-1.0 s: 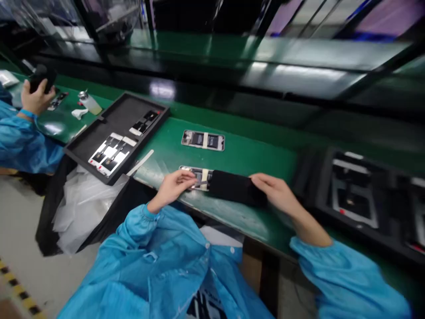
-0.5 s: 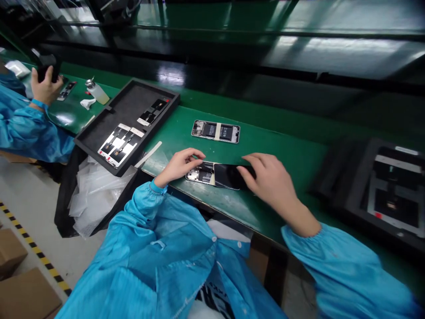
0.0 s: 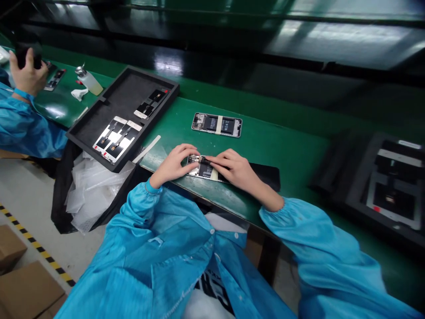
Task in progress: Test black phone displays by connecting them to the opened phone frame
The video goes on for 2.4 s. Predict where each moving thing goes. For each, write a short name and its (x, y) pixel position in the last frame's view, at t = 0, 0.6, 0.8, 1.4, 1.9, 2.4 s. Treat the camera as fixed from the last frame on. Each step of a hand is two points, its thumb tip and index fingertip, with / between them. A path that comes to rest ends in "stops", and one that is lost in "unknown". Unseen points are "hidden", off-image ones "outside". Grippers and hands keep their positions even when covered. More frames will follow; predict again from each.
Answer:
black phone display with flex cable: (251, 175) (255, 176) (256, 176) stops
left hand: (199, 163)/(199, 155) (195, 173)/(199, 163) stops

